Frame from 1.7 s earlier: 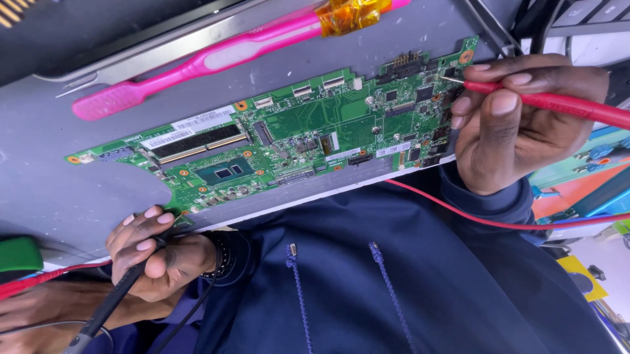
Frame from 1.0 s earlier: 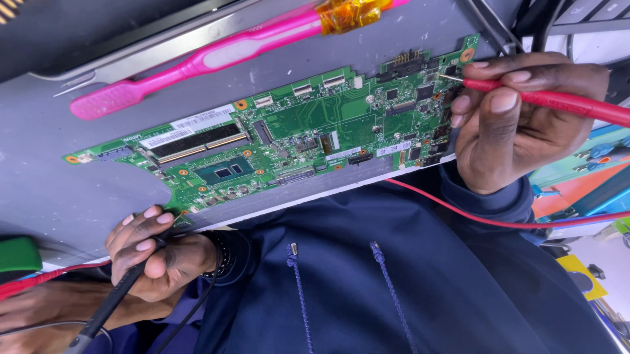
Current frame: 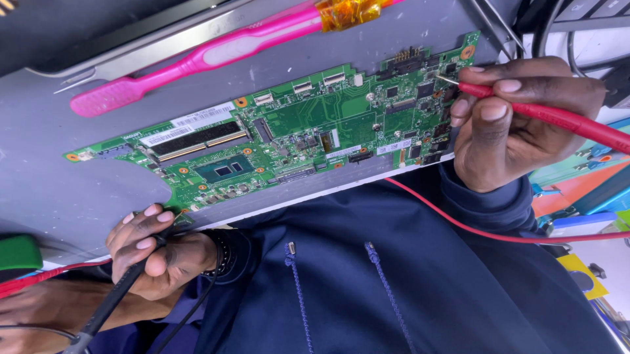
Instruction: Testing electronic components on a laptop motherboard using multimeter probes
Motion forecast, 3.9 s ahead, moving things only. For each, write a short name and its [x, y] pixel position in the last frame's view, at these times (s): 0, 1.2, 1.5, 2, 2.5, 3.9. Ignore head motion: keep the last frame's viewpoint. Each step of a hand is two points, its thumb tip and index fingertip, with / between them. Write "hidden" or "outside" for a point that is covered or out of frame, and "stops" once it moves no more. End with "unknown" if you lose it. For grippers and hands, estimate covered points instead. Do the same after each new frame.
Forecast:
red multimeter probe: [551, 115] [549, 117] [553, 114] [549, 117] [546, 122] [540, 130]
right hand: [497, 101]/[518, 86] [494, 101]/[515, 86] [501, 99]/[518, 84] [498, 99]/[515, 84] [491, 101]/[514, 88] [486, 107]/[502, 94]

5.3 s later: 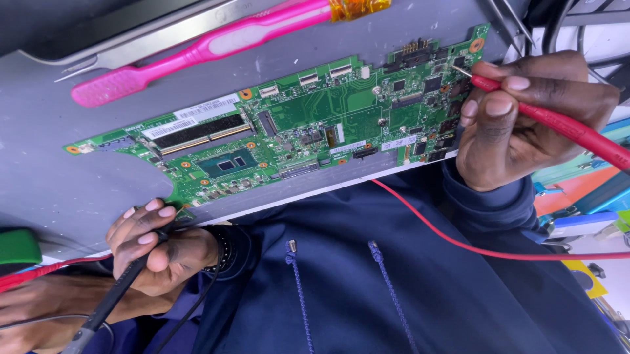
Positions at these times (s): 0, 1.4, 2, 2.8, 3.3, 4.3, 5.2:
red multimeter probe: [553, 120] [546, 132] [539, 139] [540, 136] [547, 133] [546, 131] [536, 139]
right hand: [505, 96]/[526, 82] [498, 100]/[517, 95] [492, 100]/[511, 97] [492, 99]/[509, 95] [500, 104]/[517, 96] [493, 98]/[516, 93] [488, 100]/[508, 97]

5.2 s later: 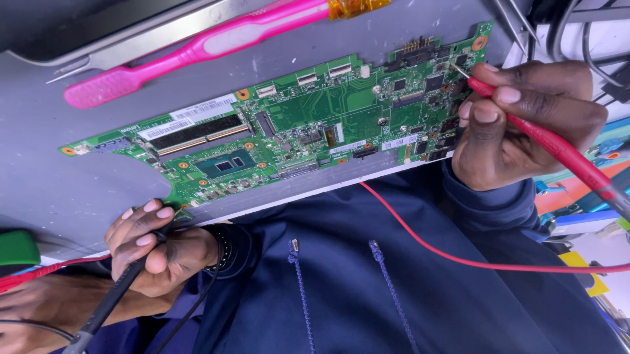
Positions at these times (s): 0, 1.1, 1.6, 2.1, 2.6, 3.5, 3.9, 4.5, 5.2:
red multimeter probe: [543, 137] [585, 129] [518, 149] [507, 149] [507, 147] [508, 153] [515, 148] [511, 150] [503, 149]
black multimeter probe: [122, 281] [114, 299] [112, 305] [111, 307] [112, 307] [110, 308] [111, 307] [111, 302] [114, 303]
right hand: [494, 97]/[514, 93] [546, 112]/[568, 99] [496, 109]/[512, 113] [479, 107]/[498, 112] [477, 111]/[498, 111] [484, 111]/[504, 117] [490, 105]/[508, 113] [478, 111]/[504, 116] [474, 112]/[495, 115]

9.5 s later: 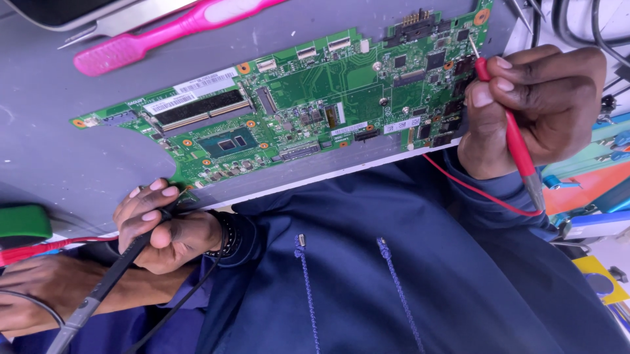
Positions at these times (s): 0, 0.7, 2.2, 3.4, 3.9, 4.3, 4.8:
red multimeter probe: [511, 121] [529, 136] [516, 152] [529, 155] [513, 144] [523, 154] [516, 154]
right hand: [484, 80]/[504, 89] [510, 79]/[518, 93] [477, 108]/[492, 109] [494, 126]/[500, 129] [481, 121]/[494, 119] [490, 122]/[498, 129] [480, 122]/[491, 126]

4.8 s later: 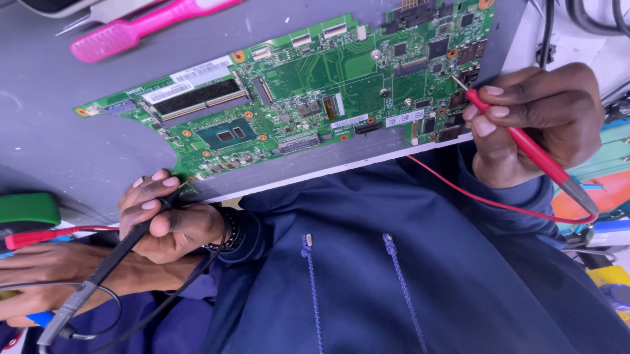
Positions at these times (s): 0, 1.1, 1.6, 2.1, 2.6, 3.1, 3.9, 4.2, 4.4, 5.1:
red multimeter probe: [523, 141] [522, 144] [506, 149] [522, 138] [554, 137] [552, 136] [551, 139] [554, 139] [561, 130] [559, 128]
right hand: [483, 107]/[497, 112] [480, 109]/[488, 116] [471, 122]/[483, 120] [488, 118]/[506, 116] [503, 118]/[536, 112] [497, 110]/[530, 110] [498, 110]/[527, 112] [502, 109]/[529, 108] [509, 111]/[541, 107] [511, 104]/[542, 103]

